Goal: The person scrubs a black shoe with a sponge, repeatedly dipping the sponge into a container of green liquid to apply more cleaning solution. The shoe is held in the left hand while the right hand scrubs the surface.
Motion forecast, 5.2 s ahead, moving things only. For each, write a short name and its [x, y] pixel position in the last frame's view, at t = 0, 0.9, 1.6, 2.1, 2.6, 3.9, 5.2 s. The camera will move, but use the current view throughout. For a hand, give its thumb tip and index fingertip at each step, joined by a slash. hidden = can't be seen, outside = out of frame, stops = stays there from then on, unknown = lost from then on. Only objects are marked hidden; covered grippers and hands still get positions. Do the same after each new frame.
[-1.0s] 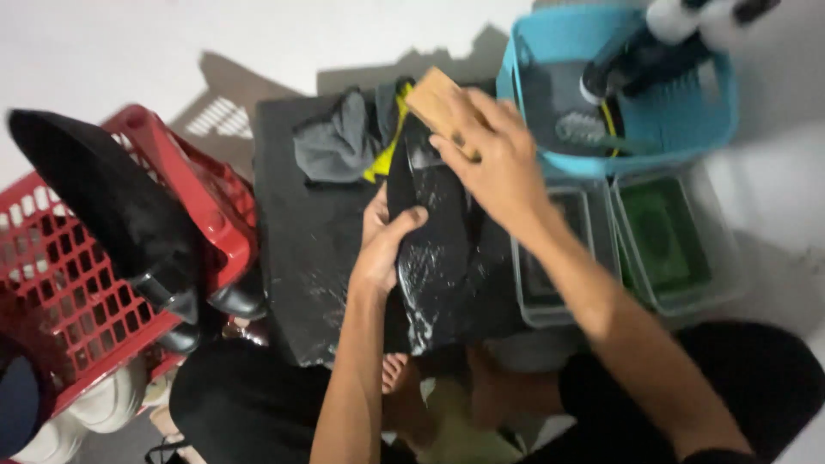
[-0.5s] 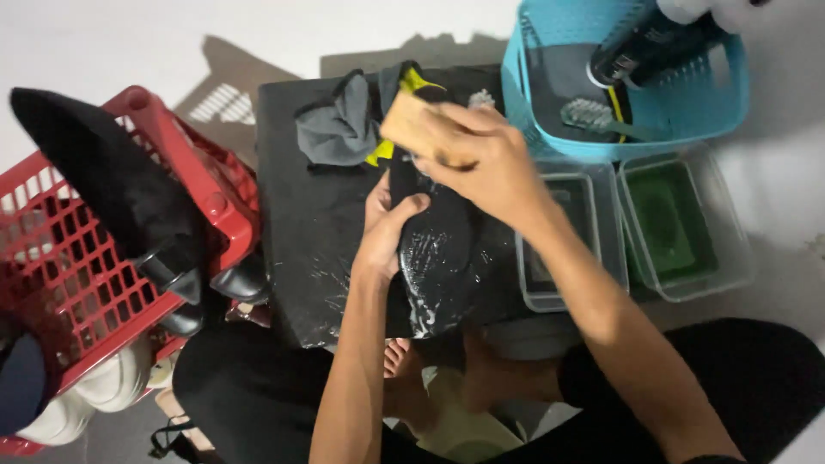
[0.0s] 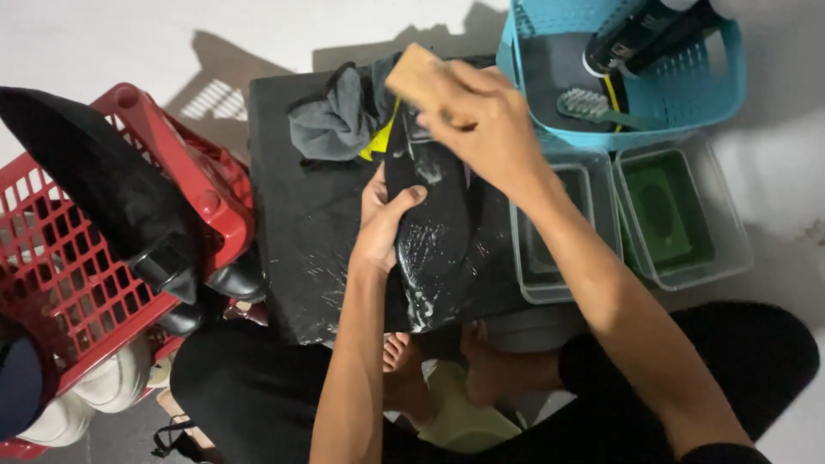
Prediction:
tan wooden scrub brush: [429, 86] [421, 91] [430, 133] [425, 85] [417, 90] [440, 113] [430, 120]
right hand: [430, 121]/[435, 91] [437, 122]/[415, 74] [450, 163]/[411, 106] [435, 120]/[425, 55] [426, 125]/[413, 73] [430, 135]/[435, 85] [422, 145]/[428, 98]

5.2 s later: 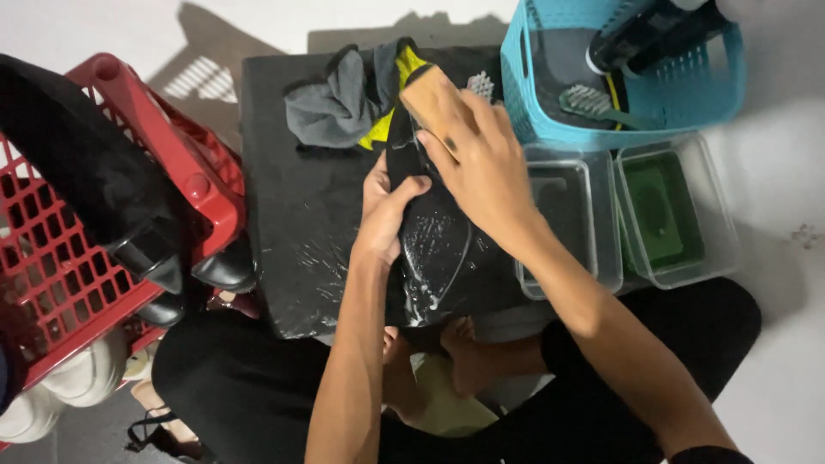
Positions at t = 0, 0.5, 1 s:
tan wooden scrub brush: [438, 111] [464, 169] [476, 156]
left hand: [422, 186]/[419, 150] [409, 175]/[411, 151] [408, 179]/[411, 146]
right hand: [427, 137]/[438, 88] [447, 187]/[464, 154] [458, 168]/[480, 125]

